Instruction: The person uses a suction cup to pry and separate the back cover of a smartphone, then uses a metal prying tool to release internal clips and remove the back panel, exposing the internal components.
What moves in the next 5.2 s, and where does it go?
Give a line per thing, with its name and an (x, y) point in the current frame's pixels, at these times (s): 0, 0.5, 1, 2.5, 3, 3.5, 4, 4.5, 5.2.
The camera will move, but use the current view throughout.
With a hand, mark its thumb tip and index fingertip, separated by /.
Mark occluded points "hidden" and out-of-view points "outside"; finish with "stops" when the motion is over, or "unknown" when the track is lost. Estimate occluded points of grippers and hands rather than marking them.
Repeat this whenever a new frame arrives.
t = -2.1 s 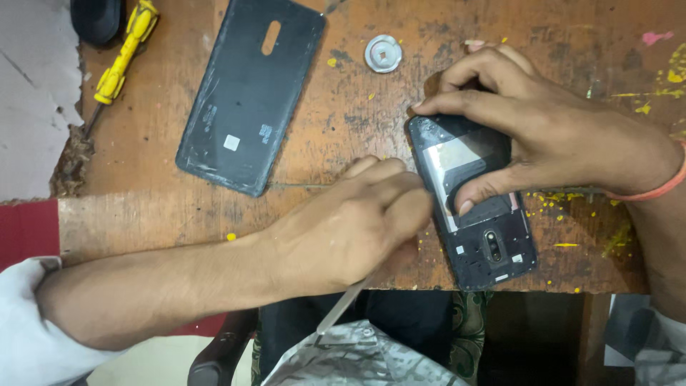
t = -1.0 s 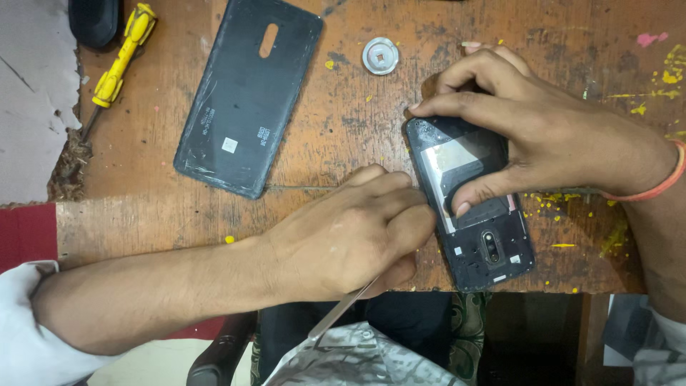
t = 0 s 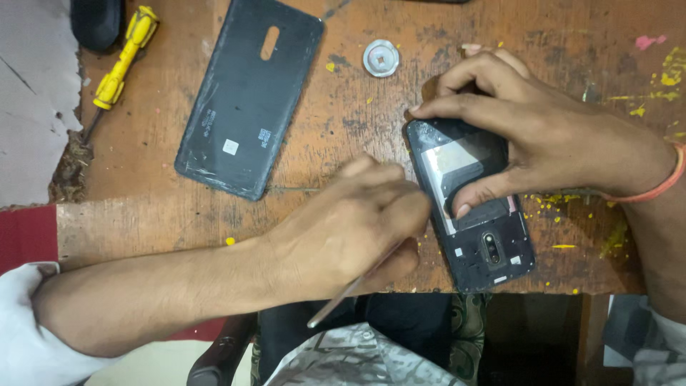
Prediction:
black smartphone with exposed internals: (471, 202) (470, 201) (469, 202) (472, 203) (470, 203) (462, 177) stops
metal tweezers: (361, 279) (361, 276) (360, 281) (364, 295) (364, 302) (360, 261) (361, 262) (360, 258) (360, 255)
left hand: (409, 261)/(404, 244) (403, 254)/(398, 241) (402, 254)/(397, 244) (413, 274)/(406, 256) (408, 278)/(403, 257) (402, 243)/(404, 231) (398, 238)/(398, 229) (401, 237)/(398, 222) (395, 239)/(396, 227)
right hand: (468, 221)/(423, 121) (470, 219)/(422, 119) (469, 223)/(420, 124) (444, 230)/(388, 117) (457, 225)/(405, 121) (460, 191)/(430, 91) (461, 187)/(430, 91) (459, 187)/(430, 89) (460, 185)/(430, 85)

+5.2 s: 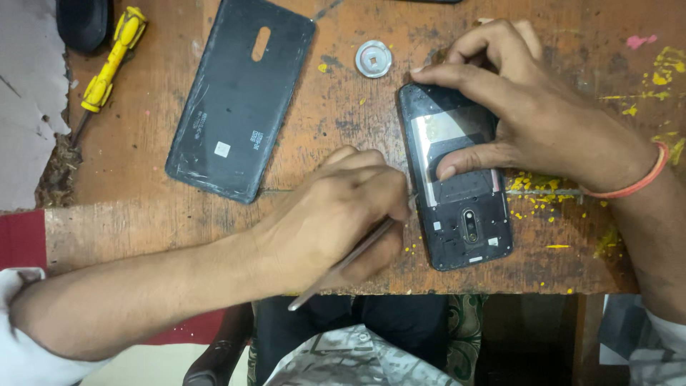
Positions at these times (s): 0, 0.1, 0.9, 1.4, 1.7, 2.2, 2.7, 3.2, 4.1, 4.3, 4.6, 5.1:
metal tweezers: (352, 255) (352, 258) (349, 252) (351, 261) (352, 269) (352, 265) (357, 268) (359, 243) (355, 218) (357, 219) (358, 215) (362, 232)
left hand: (386, 239)/(387, 226) (389, 237)/(387, 226) (379, 232)/(385, 228) (389, 239)/(388, 232) (388, 236)/(388, 244) (387, 251)/(382, 240) (395, 247)/(389, 245) (399, 246)/(394, 232) (406, 223)/(383, 220) (407, 227)/(383, 219) (406, 216)/(385, 210) (407, 230)/(385, 227)
right hand: (451, 184)/(420, 85) (451, 187)/(420, 89) (450, 186)/(418, 89) (451, 185)/(418, 89) (449, 187)/(417, 89) (451, 185)/(419, 86) (449, 184)/(416, 85) (446, 182)/(418, 86) (445, 180)/(416, 84) (444, 181)/(416, 83) (446, 182)/(416, 84) (449, 190)/(410, 105)

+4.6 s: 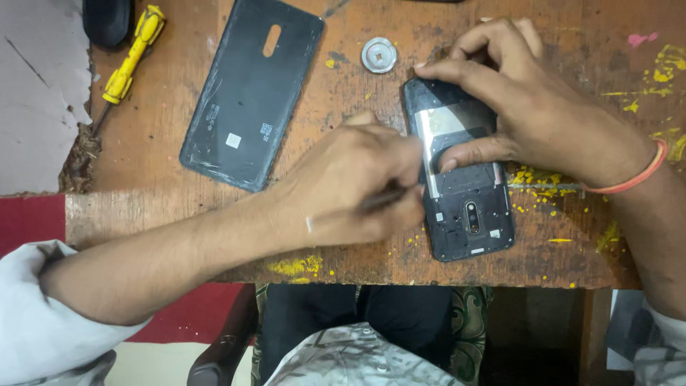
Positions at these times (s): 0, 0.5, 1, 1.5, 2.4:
metal tweezers: (367, 205) (371, 222) (350, 210) (399, 192) (393, 186)
left hand: (414, 206)/(394, 200) (414, 220)/(394, 216) (422, 182)/(405, 175) (427, 233)/(412, 158) (426, 210)/(407, 163)
right hand: (452, 177)/(423, 81) (455, 185)/(417, 100) (455, 188)/(416, 118) (482, 222)/(423, 106) (479, 216)/(422, 105)

